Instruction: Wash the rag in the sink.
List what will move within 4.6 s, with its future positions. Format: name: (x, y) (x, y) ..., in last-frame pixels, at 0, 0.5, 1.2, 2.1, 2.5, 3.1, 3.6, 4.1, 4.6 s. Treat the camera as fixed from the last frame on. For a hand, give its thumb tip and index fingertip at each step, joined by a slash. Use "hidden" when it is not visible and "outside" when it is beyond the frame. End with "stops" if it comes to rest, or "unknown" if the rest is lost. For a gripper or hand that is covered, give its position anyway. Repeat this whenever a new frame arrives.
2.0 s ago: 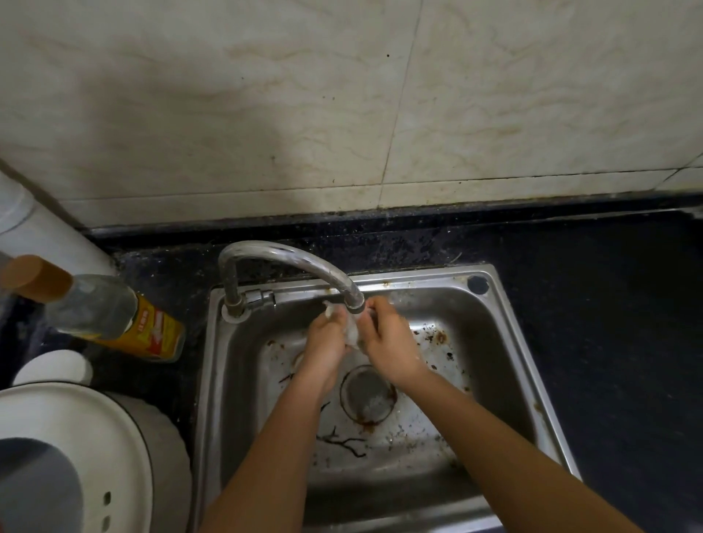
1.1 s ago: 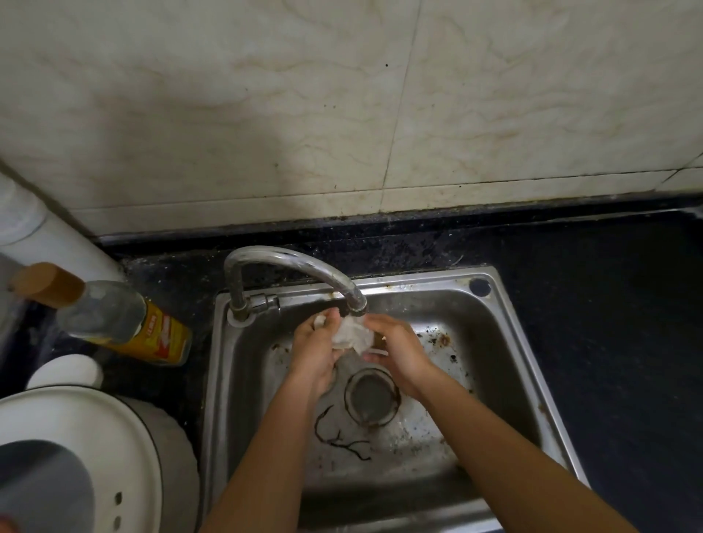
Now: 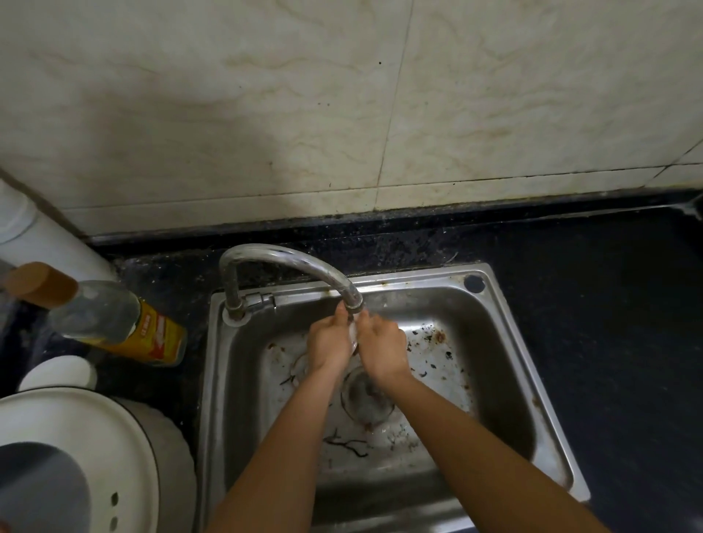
white rag: (353, 333) (341, 342) (342, 338) (339, 328) (346, 328) (345, 325) (345, 335) (350, 340) (353, 337)
left hand: (342, 303)/(359, 325) (334, 321)/(353, 342) (336, 302)/(357, 319) (329, 302)/(347, 319) (331, 300)/(352, 316) (336, 309)/(348, 311) (338, 316)/(342, 315) (346, 313)/(356, 321) (348, 311)/(363, 328)
right hand: (363, 306)/(357, 337) (358, 308)/(355, 316) (345, 311)/(344, 313) (346, 325)/(340, 320) (350, 305)/(359, 339) (363, 303)/(358, 317) (355, 328)/(349, 329) (351, 326)/(357, 335) (361, 302)/(361, 331)

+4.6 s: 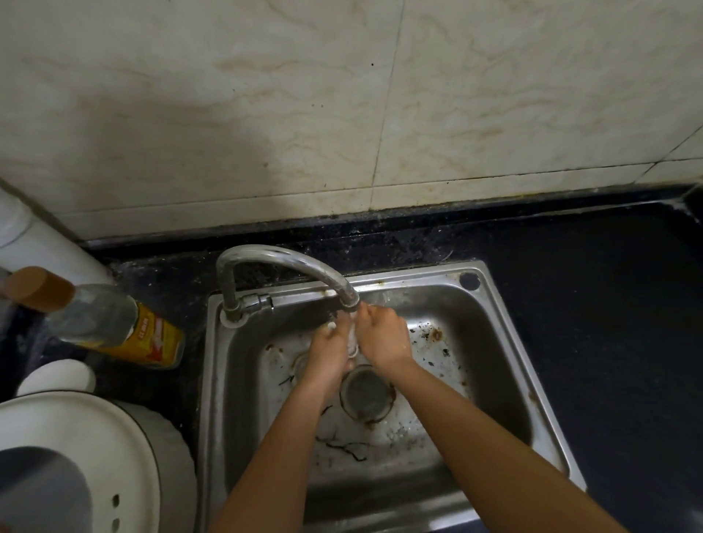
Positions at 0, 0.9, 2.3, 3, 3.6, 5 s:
white rag: (350, 336) (343, 327) (403, 369) (396, 353) (411, 346) (404, 382)
left hand: (346, 310)/(360, 327) (275, 311)/(278, 297) (427, 392)/(425, 399) (422, 380)/(423, 381) (372, 367)/(392, 347) (393, 383)/(376, 372)
right hand: (358, 301)/(358, 330) (339, 313)/(347, 320) (410, 338)/(405, 343) (434, 362)/(381, 310) (407, 362)/(441, 362) (416, 383)/(436, 389)

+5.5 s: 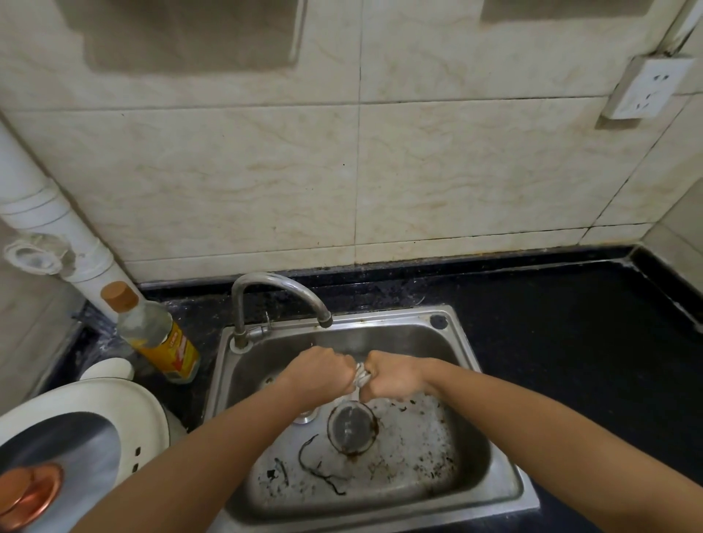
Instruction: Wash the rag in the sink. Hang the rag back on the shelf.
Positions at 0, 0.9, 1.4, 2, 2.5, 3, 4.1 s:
white rag: (360, 377) (357, 276) (367, 224) (363, 232) (334, 206) (272, 100) outside
left hand: (352, 372)/(339, 363) (331, 261)/(341, 295) (337, 204)/(347, 214) (325, 216)/(327, 212) (277, 191)/(284, 199) (177, 100)/(159, 73) outside
right hand: (368, 398)/(378, 394) (382, 283)/(375, 264) (367, 186)/(366, 181) (376, 211)/(367, 200) (392, 160)/(386, 157) (368, 78)/(356, 71) outside

